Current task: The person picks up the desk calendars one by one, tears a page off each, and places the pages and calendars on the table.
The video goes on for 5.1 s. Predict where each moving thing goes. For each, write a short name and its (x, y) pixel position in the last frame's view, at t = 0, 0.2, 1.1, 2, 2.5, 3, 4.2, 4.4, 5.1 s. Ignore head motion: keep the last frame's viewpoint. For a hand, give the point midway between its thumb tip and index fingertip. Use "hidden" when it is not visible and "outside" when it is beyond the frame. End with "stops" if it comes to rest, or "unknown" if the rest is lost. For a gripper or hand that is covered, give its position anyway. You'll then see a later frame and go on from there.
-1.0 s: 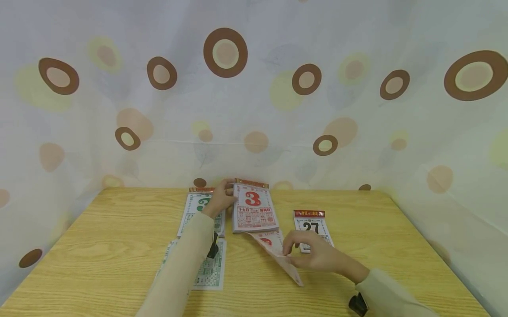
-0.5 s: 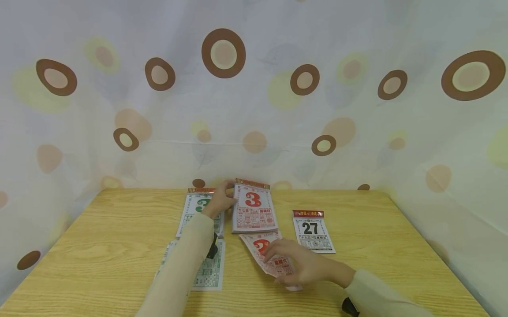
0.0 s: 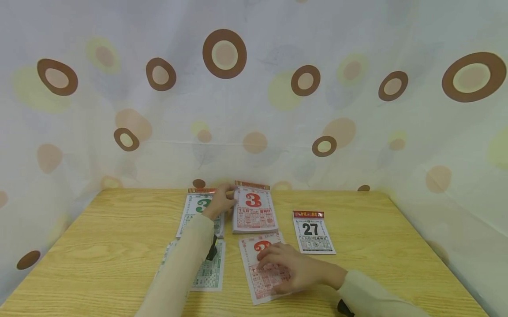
left hand: (244, 192) (244, 193) (247, 194) (257, 196) (276, 211) (292, 217) (302, 211) stops
right hand: (271, 275) (270, 275) (265, 273) (283, 240) (302, 224) (317, 213) stops

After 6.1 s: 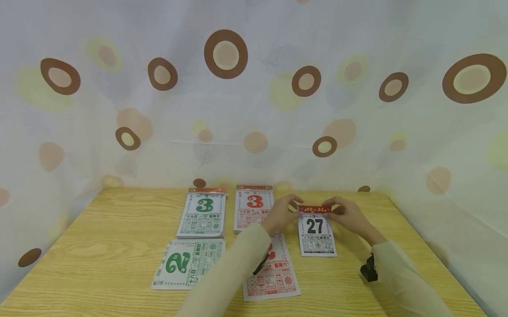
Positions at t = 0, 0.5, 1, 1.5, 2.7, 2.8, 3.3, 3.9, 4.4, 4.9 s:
small calendar with red header: (316, 231) (315, 228) (312, 223) (297, 221) (262, 214) (261, 213) (258, 211) (254, 203) stops
small calendar page numbered 27: (316, 233) (315, 231) (312, 226) (297, 224) (262, 218) (261, 217) (258, 214) (254, 206) stops
left hand: (307, 205) (305, 205) (303, 201) (293, 199) (261, 193) (259, 192) (254, 188) (250, 181) stops
right hand: (326, 208) (327, 205) (325, 200) (314, 198) (282, 195) (281, 194) (282, 189) (274, 199) (263, 215) (259, 219)

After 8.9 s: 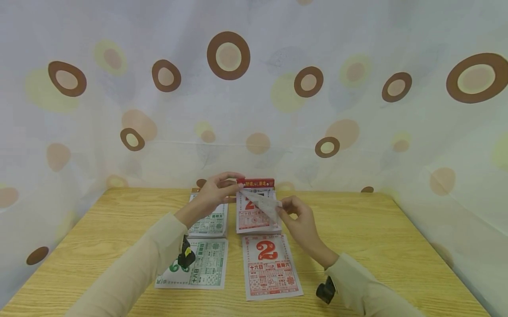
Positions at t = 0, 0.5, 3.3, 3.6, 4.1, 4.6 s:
small calendar page numbered 27: (265, 203) (266, 204) (272, 206) (274, 207) (277, 206) (278, 204)
right hand: (283, 206) (284, 206) (290, 203) (294, 201) (296, 198) (299, 197)

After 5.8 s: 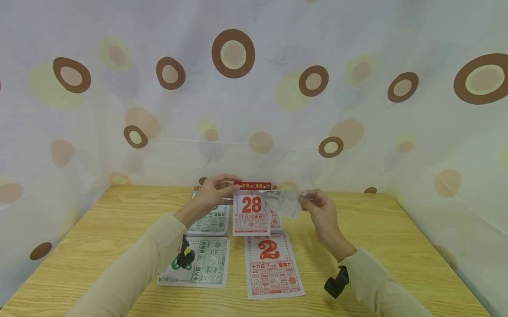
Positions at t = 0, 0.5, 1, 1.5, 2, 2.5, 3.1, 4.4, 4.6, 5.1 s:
small calendar with red header: (252, 209) (252, 209) (252, 209) (252, 209) (251, 210) (252, 209) (253, 209) (252, 212) (259, 217) (281, 224)
small calendar page numbered 27: (283, 203) (284, 203) (285, 203) (285, 203) (282, 206) (283, 206) (285, 208) (309, 200) (316, 200) (340, 200)
left hand: (247, 183) (247, 183) (246, 183) (245, 183) (246, 184) (246, 183) (247, 182) (246, 187) (253, 190) (274, 196)
right hand: (305, 196) (305, 196) (306, 197) (305, 197) (300, 197) (299, 195) (302, 196) (327, 194) (334, 194) (355, 194)

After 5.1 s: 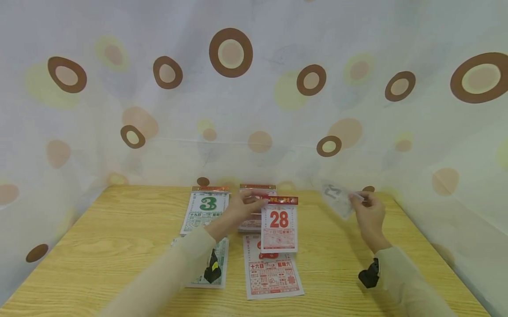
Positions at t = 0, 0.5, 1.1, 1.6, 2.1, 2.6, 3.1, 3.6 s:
small calendar with red header: (279, 224) (301, 224) (307, 228) (307, 231) (307, 229) (308, 229) (308, 230) hidden
small calendar page numbered 27: (338, 199) (354, 202) (348, 210) (339, 211) (338, 213) (338, 218) (339, 219) hidden
left hand: (273, 195) (293, 197) (300, 201) (299, 205) (299, 208) (297, 210) (297, 214) unknown
right hand: (353, 193) (367, 196) (358, 207) (351, 215) (344, 220) (339, 225) (337, 225) unknown

